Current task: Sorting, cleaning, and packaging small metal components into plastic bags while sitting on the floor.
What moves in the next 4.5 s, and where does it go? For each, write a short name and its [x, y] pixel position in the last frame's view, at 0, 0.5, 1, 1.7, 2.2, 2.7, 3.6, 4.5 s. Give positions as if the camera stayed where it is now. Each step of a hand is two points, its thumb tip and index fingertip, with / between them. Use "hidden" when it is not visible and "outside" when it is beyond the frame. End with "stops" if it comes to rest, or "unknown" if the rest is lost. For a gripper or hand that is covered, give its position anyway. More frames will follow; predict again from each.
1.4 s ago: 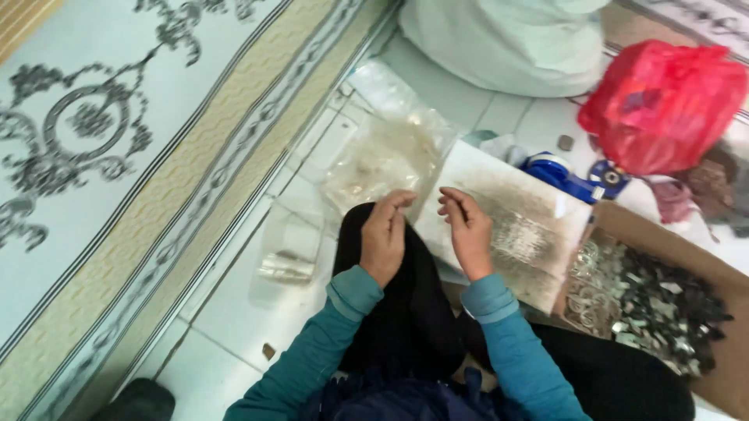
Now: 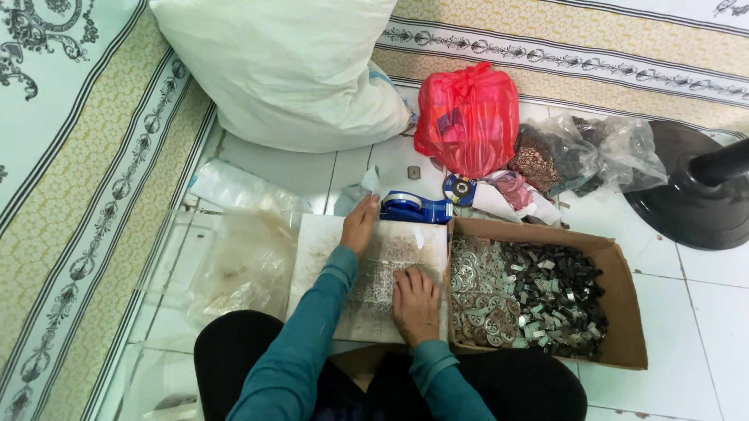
white and teal cloth rag: [358, 193] [361, 274] [379, 308] [396, 309] [382, 301] [391, 302] [376, 322] [390, 313]
left hand: [374, 204]/[377, 195] [343, 327]/[350, 308] [395, 334]/[384, 311] [391, 287]/[381, 286] [368, 268]/[380, 287] [375, 273]/[379, 291] [372, 293]/[387, 310] [320, 288]/[367, 281]
right hand: [395, 288]/[395, 274] [396, 284]/[401, 263] [422, 292]/[387, 293] [425, 302]/[379, 295] [420, 306]/[376, 303] [426, 299]/[375, 295] [381, 317]/[380, 316] [431, 285]/[437, 301]

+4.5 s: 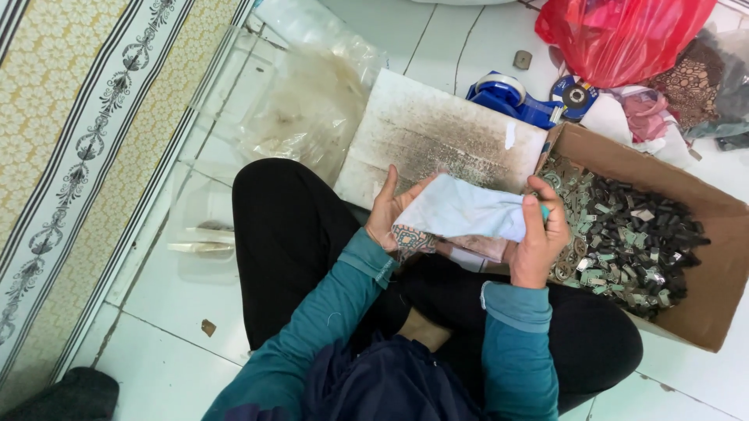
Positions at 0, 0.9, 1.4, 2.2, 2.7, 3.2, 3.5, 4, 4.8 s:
white and teal cloth rag: [466, 213] [455, 194] [508, 177] [528, 228] [507, 203] [461, 183] [443, 181] [456, 194] [443, 194]
left hand: [390, 163]/[445, 172] [412, 171]/[456, 178] [524, 181]/[510, 160] [531, 255]/[555, 228] [528, 251]/[541, 216] [469, 157]/[463, 154] [445, 147]/[451, 156] [464, 162]/[461, 160] [436, 158]/[467, 154]
right hand: [529, 195]/[527, 216] [437, 202]/[446, 173] [467, 204]/[463, 170] [556, 212]/[504, 164] [544, 208]/[481, 171] [518, 215]/[459, 186] [527, 221]/[461, 179] [502, 208]/[452, 185] [428, 220]/[440, 186]

